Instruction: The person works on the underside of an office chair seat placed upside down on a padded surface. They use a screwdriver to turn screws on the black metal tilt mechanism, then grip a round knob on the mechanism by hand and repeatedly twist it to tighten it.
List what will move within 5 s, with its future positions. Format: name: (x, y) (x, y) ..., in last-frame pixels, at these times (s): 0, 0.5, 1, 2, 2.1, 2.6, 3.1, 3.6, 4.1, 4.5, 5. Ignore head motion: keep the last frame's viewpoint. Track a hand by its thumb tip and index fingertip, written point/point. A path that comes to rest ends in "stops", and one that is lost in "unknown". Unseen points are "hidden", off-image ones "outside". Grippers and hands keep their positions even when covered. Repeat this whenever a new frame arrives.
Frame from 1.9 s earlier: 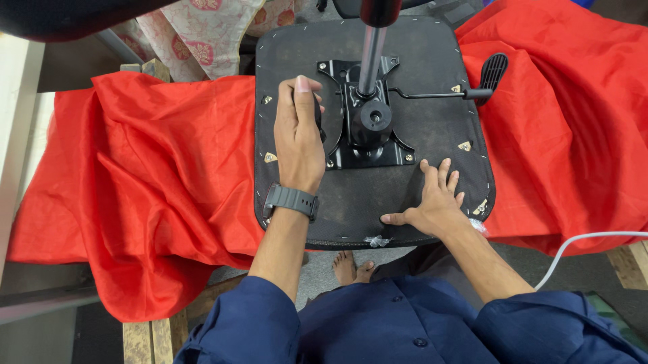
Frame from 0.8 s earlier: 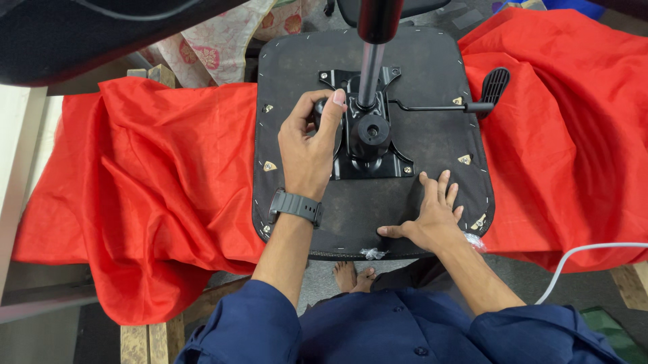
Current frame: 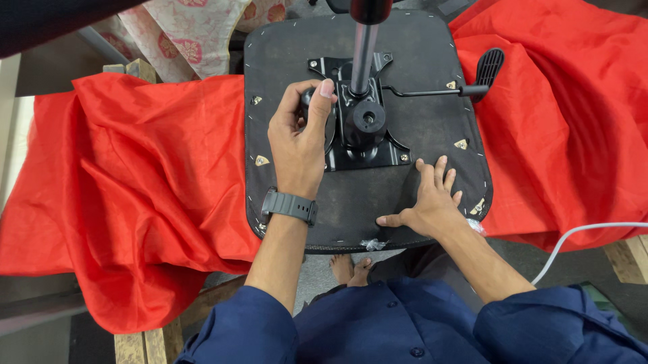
black-handled screwdriver: (308, 103) (332, 107) (329, 109) (309, 118) (305, 118) (276, 120) (284, 119) (295, 116) (294, 115) (290, 115) (288, 110)
left hand: (327, 86)/(332, 94) (356, 94)/(357, 98) (352, 96)/(353, 101) (337, 96)/(336, 115) (334, 93)/(331, 115) (299, 88)/(296, 118) (306, 86)/(305, 118) (320, 87)/(317, 117) (321, 85)/(316, 116) (316, 86)/(314, 115) (299, 88)/(309, 101)

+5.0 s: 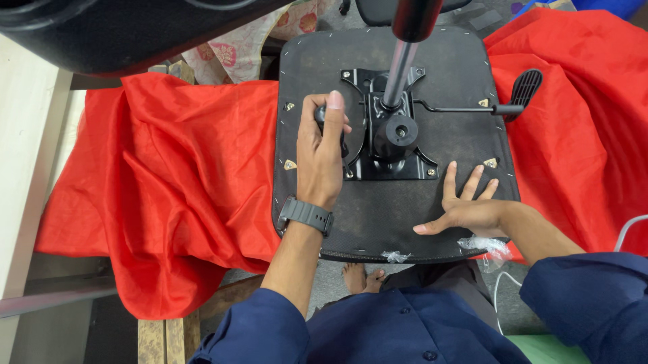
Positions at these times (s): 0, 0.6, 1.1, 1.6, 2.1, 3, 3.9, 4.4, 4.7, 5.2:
black-handled screwdriver: (323, 119) (346, 122) (329, 134) (345, 130) (347, 124) (344, 119) (368, 122) (377, 125) (363, 127) (366, 134)
left hand: (336, 99)/(343, 111) (374, 108)/(350, 117) (357, 110)/(350, 126) (382, 112)/(369, 130) (364, 107)/(363, 117) (366, 103)/(360, 119) (391, 115)/(374, 117) (406, 122)/(376, 123) (391, 118)/(354, 124) (394, 125)/(355, 129)

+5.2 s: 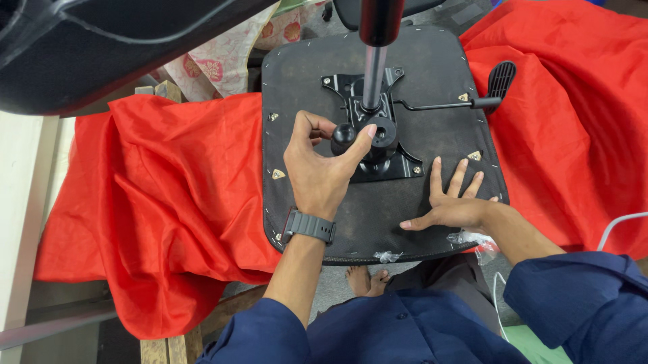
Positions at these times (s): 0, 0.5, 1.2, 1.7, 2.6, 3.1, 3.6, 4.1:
black-handled screwdriver: (343, 139) (338, 136) (333, 137) (323, 133) (329, 129) (333, 134) stops
left hand: (370, 128)/(333, 135) (363, 126)/(332, 133) (359, 123)/(328, 128) (352, 112)/(342, 121) (356, 106)/(346, 123) (360, 112)/(350, 127) (366, 113)/(355, 132) (363, 111)/(350, 131)

